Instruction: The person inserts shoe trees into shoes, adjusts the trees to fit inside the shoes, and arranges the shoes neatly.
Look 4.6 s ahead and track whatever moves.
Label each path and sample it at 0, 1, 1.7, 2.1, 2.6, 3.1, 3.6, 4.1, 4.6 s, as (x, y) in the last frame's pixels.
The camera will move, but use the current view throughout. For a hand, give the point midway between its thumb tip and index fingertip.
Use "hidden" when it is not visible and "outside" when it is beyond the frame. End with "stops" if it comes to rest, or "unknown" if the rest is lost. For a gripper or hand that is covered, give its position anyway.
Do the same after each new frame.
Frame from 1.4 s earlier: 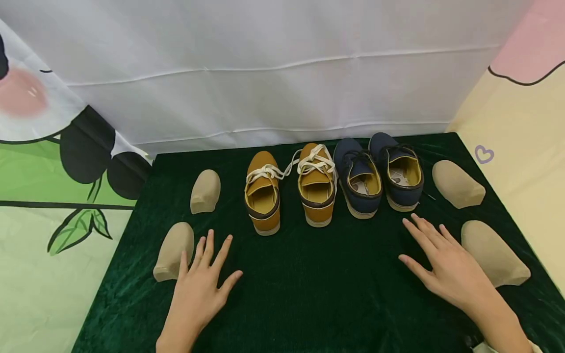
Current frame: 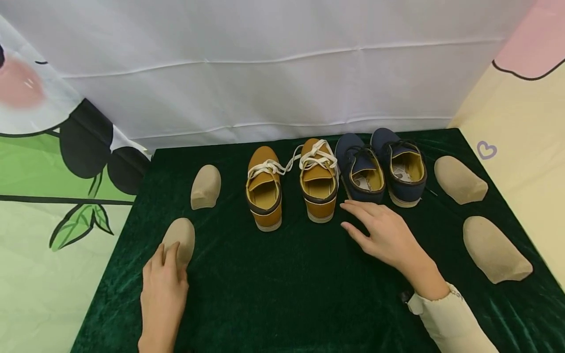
beige shoe tree: (178, 244) (180, 245) (192, 234) (206, 226) (222, 222) (238, 216) (250, 213) (259, 207) (264, 200)
left hand: (174, 253) (167, 255) (183, 244) (197, 237) (213, 232) (229, 223) (239, 219) (249, 210) (254, 201)
right hand: (333, 216) (309, 204) (285, 197) (271, 192) (260, 183) (256, 178) (256, 174) stops

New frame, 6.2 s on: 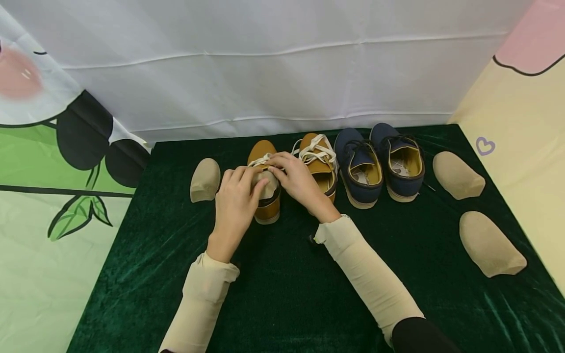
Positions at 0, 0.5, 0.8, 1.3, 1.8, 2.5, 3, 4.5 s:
right hand: (260, 167) (260, 167) (259, 170) (258, 176) (259, 175) (258, 175) (258, 177) (256, 207)

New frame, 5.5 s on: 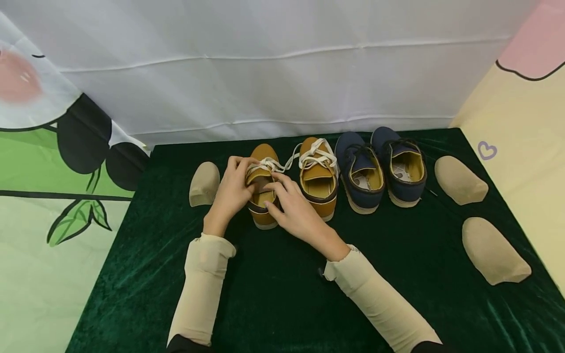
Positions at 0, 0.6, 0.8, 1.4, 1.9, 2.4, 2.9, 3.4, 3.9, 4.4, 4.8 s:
left hand: (250, 175) (248, 174) (247, 175) (248, 175) (246, 175) (246, 175) (247, 174) (247, 174) (248, 173) (230, 169) (211, 171)
right hand: (258, 197) (259, 174) (259, 172) (262, 171) (262, 167) (260, 170) (259, 169) (258, 170) (260, 169) (260, 170) (267, 170)

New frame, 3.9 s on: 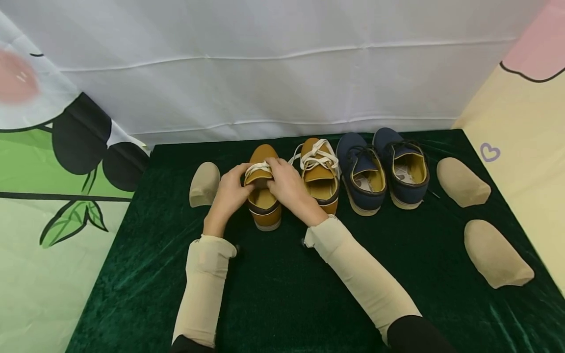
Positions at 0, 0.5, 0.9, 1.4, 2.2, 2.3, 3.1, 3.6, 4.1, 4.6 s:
beige shoe tree: (204, 184) (204, 184) (204, 184) (209, 179) (206, 175) (206, 175) (224, 168) (261, 171) (294, 188) (309, 193)
left hand: (248, 174) (230, 170) (211, 171) (203, 180) (198, 178) (198, 178) (213, 176) (247, 187) (279, 201) (297, 202)
right hand: (260, 170) (261, 171) (267, 172) (278, 172) (296, 173) (299, 173) (312, 171) (313, 166) stops

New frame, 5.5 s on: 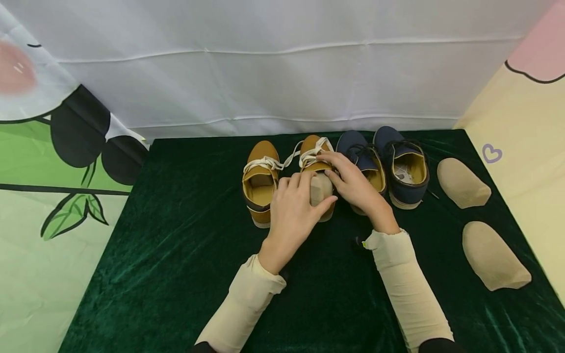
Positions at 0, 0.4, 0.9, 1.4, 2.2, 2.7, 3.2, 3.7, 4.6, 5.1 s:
left hand: (316, 186) (319, 184) (303, 176) (306, 177) (306, 178) (306, 180) (306, 182) (305, 181) (307, 171) (306, 172)
right hand: (313, 165) (318, 167) (322, 177) (321, 176) (320, 175) (319, 174) (320, 174) (318, 172) (313, 169) (313, 169)

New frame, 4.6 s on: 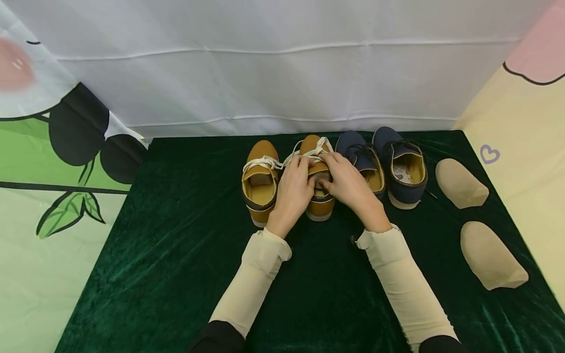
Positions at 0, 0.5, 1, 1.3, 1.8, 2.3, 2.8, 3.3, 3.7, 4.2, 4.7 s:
left hand: (306, 170) (305, 172) (306, 171) (305, 173) (305, 173) (304, 173) (307, 169) (344, 172) (355, 167) (354, 166) (354, 161)
right hand: (312, 168) (312, 169) (315, 167) (316, 168) (316, 167) (319, 169) (336, 180) (358, 196) (382, 212) (424, 230) (464, 247)

